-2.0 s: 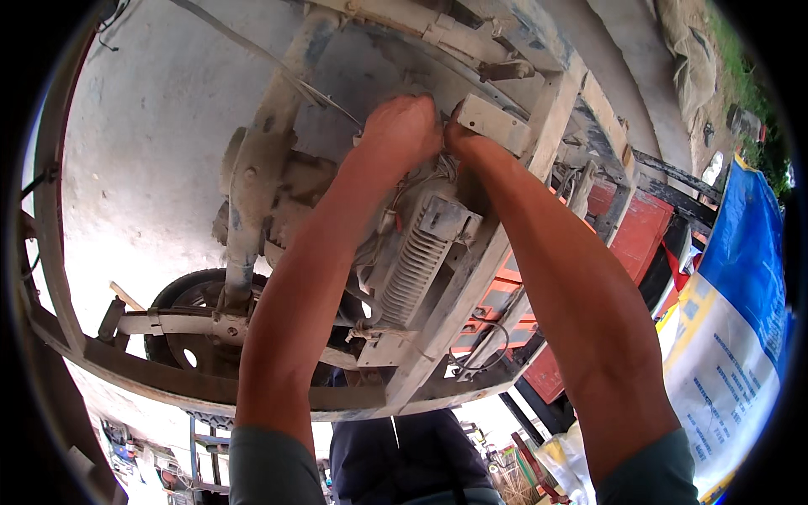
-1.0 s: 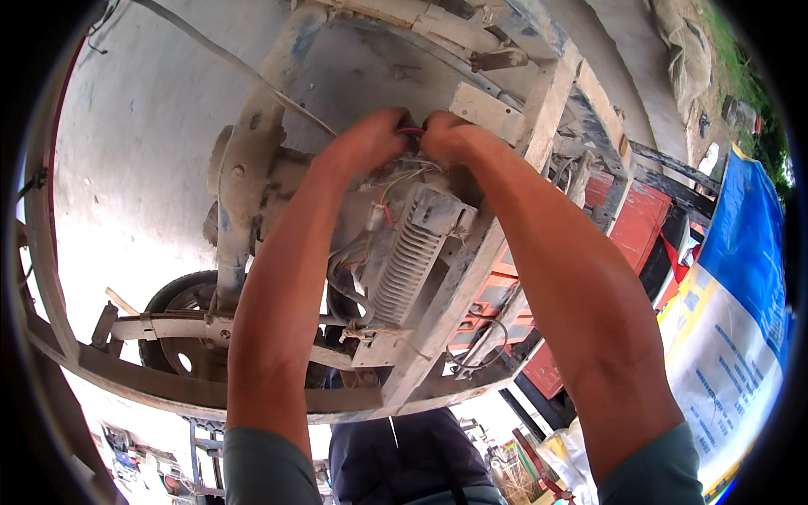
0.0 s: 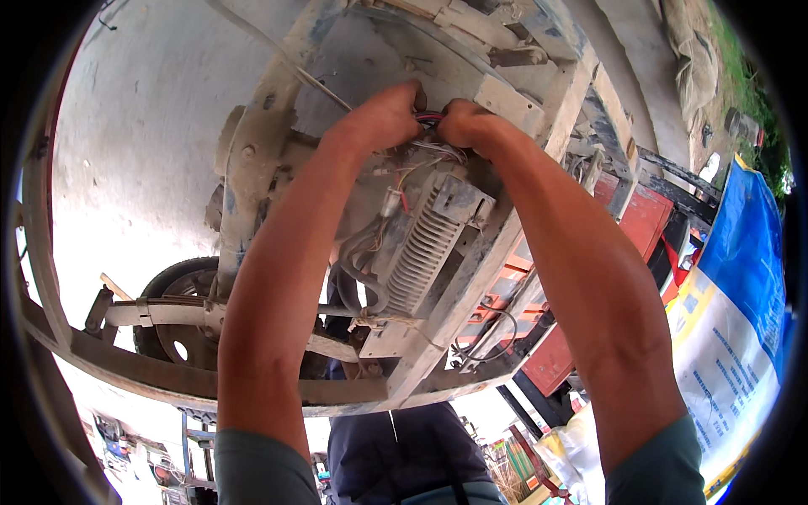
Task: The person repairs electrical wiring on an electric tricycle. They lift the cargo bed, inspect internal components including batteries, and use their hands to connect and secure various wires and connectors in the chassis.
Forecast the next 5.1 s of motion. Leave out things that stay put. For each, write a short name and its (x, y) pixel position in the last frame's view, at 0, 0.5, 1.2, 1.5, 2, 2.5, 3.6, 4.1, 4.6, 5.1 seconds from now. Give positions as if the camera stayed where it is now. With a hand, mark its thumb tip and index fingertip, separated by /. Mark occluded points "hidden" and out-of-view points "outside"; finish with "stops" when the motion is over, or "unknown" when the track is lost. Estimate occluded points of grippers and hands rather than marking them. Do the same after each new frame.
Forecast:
bundle of colored wires with connectors: (428, 129) (428, 131) (423, 136) (436, 138) (435, 141) (428, 139) (416, 133) (409, 137) (378, 123) (394, 139)
gray sheathed cable length: hidden hidden hidden hidden (439, 121) (431, 114) (419, 116) (417, 110) (416, 89) (458, 53)
left hand: (413, 130)/(417, 107) (421, 131)/(414, 117) (421, 127)/(438, 110) (437, 123)/(445, 109) (432, 112)/(434, 105) (418, 111)/(422, 110) (396, 105)/(401, 101) (403, 100)/(402, 103) (361, 52)/(372, 68) (418, 89)/(405, 82)
right hand: (431, 133)/(445, 126) (426, 144)/(445, 122) (437, 116)/(458, 98) (454, 126)/(458, 108) (465, 142)/(466, 139) (466, 159)/(461, 157) (463, 155)/(460, 154) (458, 163)/(450, 167) (454, 166)/(446, 169) (463, 165)/(458, 167)

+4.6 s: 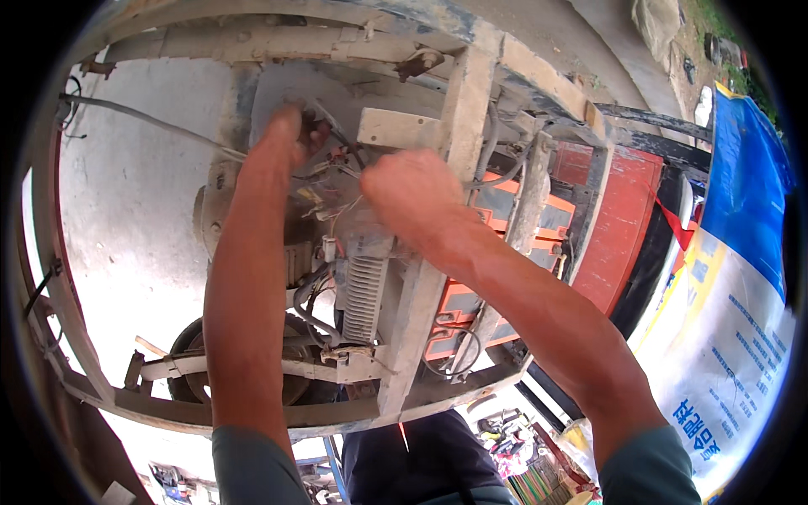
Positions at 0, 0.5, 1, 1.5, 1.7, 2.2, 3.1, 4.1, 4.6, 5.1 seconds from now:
bundle of colored wires with connectors: (331, 164) (347, 176) (347, 195) (350, 200) (340, 206) (347, 192) (362, 167) stops
gray sheathed cable length: (338, 133) (383, 75) (363, 87) (496, 184) (493, 180) (485, 175) (425, 75) outside (594, 108) (543, 68)
left hand: (303, 100)/(319, 111) (363, 119)/(354, 114) (368, 160)/(365, 157) (394, 161)/(394, 163) (377, 152)/(377, 143) (357, 138)/(359, 135) (388, 98)/(388, 105) (397, 20)/(418, 19) (499, 138)/(507, 119) (501, 118)/(491, 106)
right hand: (393, 195)/(389, 198) (402, 191)/(401, 193) (399, 188)/(396, 192) (391, 192)/(384, 187) (377, 185)/(372, 176) (388, 202)/(382, 184) (481, 117)/(471, 108) (521, 107)/(509, 105) (569, 141)/(548, 137) (511, 139)/(495, 123)

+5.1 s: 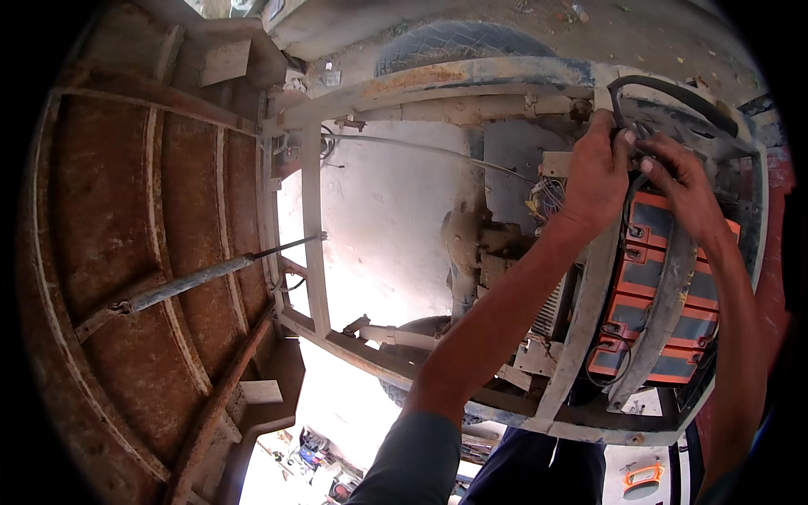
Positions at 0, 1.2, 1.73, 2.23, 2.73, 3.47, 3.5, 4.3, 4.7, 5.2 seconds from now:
gray sheathed cable length: (644, 86) (632, 161) (615, 151) (606, 151) (617, 151) (595, 102) (592, 103) (628, 148) (615, 165) (615, 152)
left hand: (628, 142)/(620, 134) (627, 182)/(612, 153) (578, 171)/(587, 149) (542, 190)/(549, 183) (597, 188)/(598, 185) (614, 135)/(610, 120) (614, 132)/(609, 117) (617, 164)/(625, 137) (619, 179)/(605, 160) (605, 161)/(589, 148)
right hand: (643, 159)/(635, 148) (644, 159)/(648, 153) (641, 147)/(640, 136) (640, 124)/(641, 116) (654, 139)/(660, 135) (628, 145)/(619, 103) (627, 146)/(620, 108) (632, 165)/(641, 161) (629, 167)/(633, 155) (638, 159)/(635, 148)

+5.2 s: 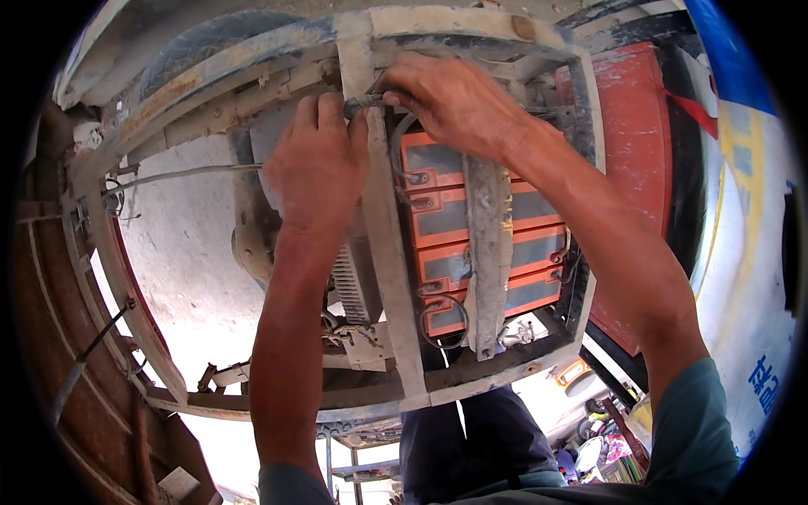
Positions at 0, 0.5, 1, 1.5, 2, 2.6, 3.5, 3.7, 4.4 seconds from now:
bundle of colored wires with connectors: (298, 176) (298, 176) (298, 176) (298, 176) hidden hidden (325, 171) stops
gray sheathed cable length: (366, 101) (369, 101) (382, 100) (366, 114) (397, 92) (408, 93) hidden hidden hidden
left hand: (356, 115)/(334, 108) (361, 127)/(351, 142) (383, 145)/(373, 164) (381, 160)/(372, 138) (360, 120)/(398, 99) (373, 121)/(398, 102) (325, 183)/(326, 171) (320, 181)/(322, 176) (303, 194)/(306, 187)
right hand: (397, 99)/(392, 89) (401, 72)/(377, 73) (422, 64)/(395, 60) (374, 116)/(413, 124) (392, 114)/(404, 149) (405, 127)/(424, 141) (319, 123)/(312, 109) (320, 122)/(310, 108) (318, 142)/(311, 116)

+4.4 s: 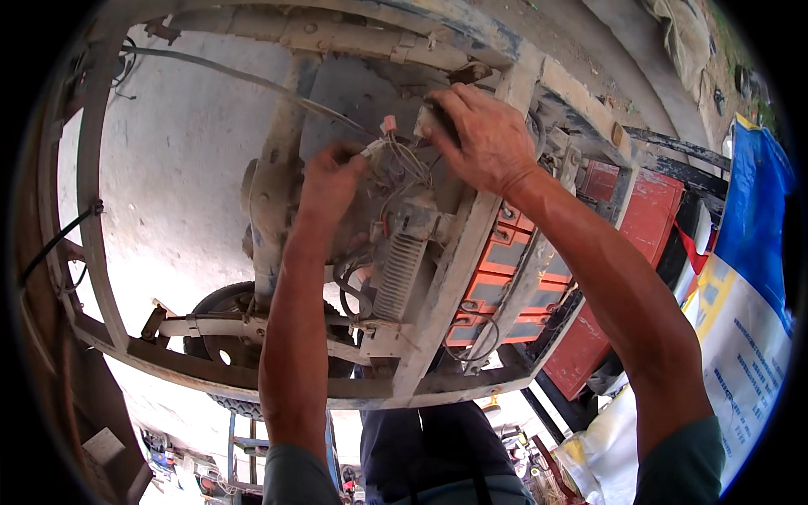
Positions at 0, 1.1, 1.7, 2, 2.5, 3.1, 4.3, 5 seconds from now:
bundle of colored wires with connectors: (396, 151) (402, 154) (406, 156) stops
left hand: (361, 162)/(363, 155) (388, 183)/(392, 159) (386, 182)/(390, 170) (390, 174)/(392, 170) (379, 182)/(386, 178) (372, 161)/(369, 157) (389, 141)/(401, 129) (406, 122)/(405, 122)
right hand: (434, 129)/(439, 100) (436, 157)/(411, 139) (429, 152)/(430, 137) (430, 153)/(428, 135) (446, 161)/(435, 143) (448, 173)/(446, 160) (453, 179)/(456, 165) (463, 175)/(460, 163)

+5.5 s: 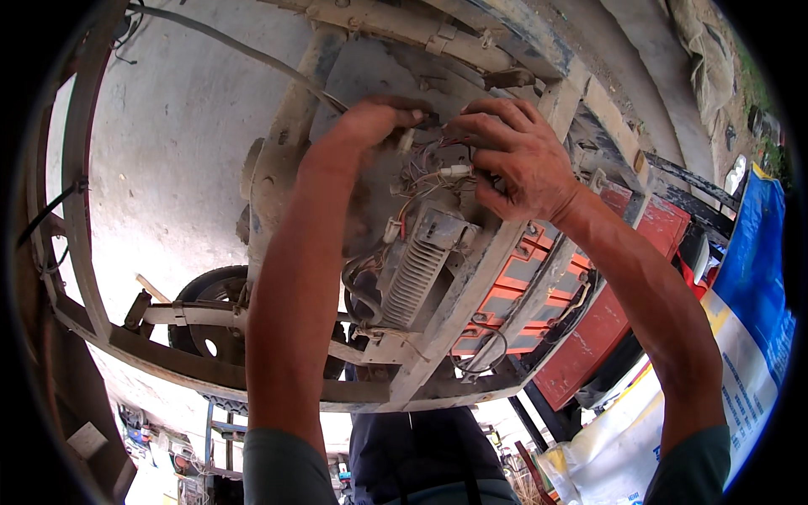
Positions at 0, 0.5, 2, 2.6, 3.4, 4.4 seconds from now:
bundle of colored wires with connectors: (431, 154) (432, 155) (410, 172) hidden hidden (426, 175)
left hand: (424, 114)/(430, 109) (431, 134)/(421, 125) (422, 127)/(420, 127) unknown
right hand: (489, 182)/(485, 165) (489, 179)/(476, 156) (469, 184)/(471, 165) (440, 197)/(440, 183) (442, 190)/(443, 187) (489, 194)/(491, 169)

